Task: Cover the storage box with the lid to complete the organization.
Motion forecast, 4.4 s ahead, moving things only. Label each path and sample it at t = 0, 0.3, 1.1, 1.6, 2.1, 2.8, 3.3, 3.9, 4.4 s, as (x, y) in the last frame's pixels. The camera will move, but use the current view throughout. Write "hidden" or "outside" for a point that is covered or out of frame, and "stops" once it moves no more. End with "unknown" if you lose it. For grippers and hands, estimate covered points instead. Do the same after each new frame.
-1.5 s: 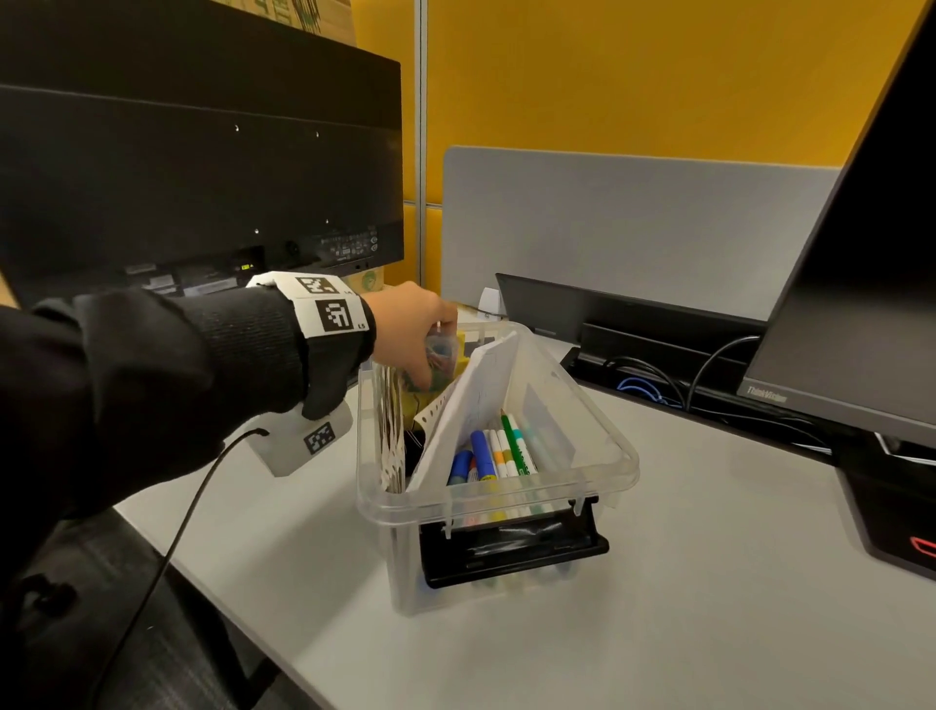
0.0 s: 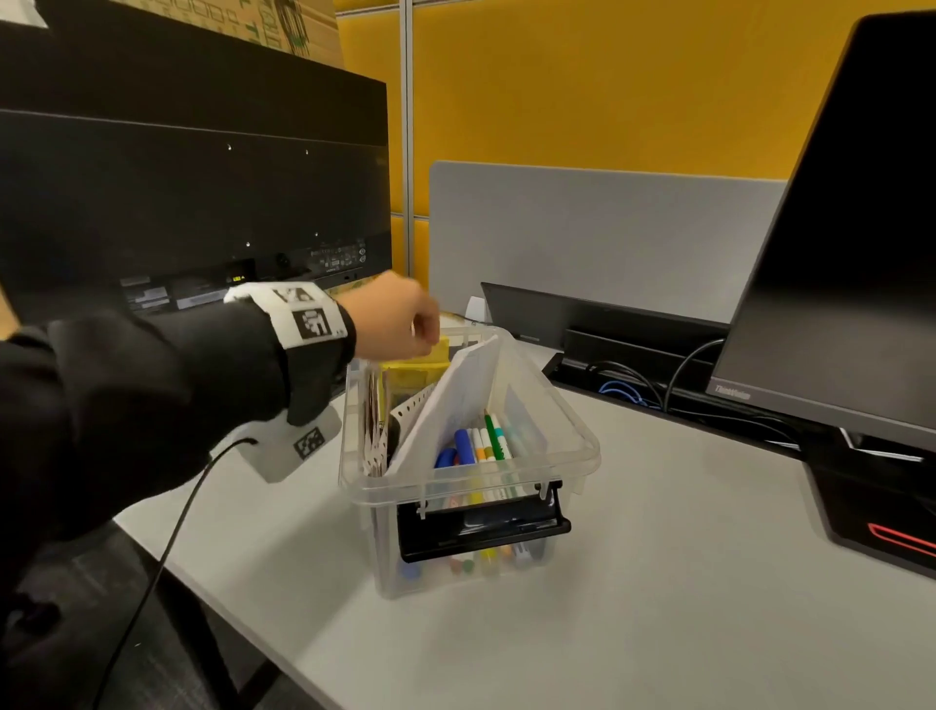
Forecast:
clear plastic lid with black handle: hidden outside hidden hidden hidden (471, 397) (503, 415) stops
black storage box latch: (483, 524) (483, 524) (483, 524) (483, 524) (483, 524) (465, 487) (555, 504) (550, 508) (548, 507)

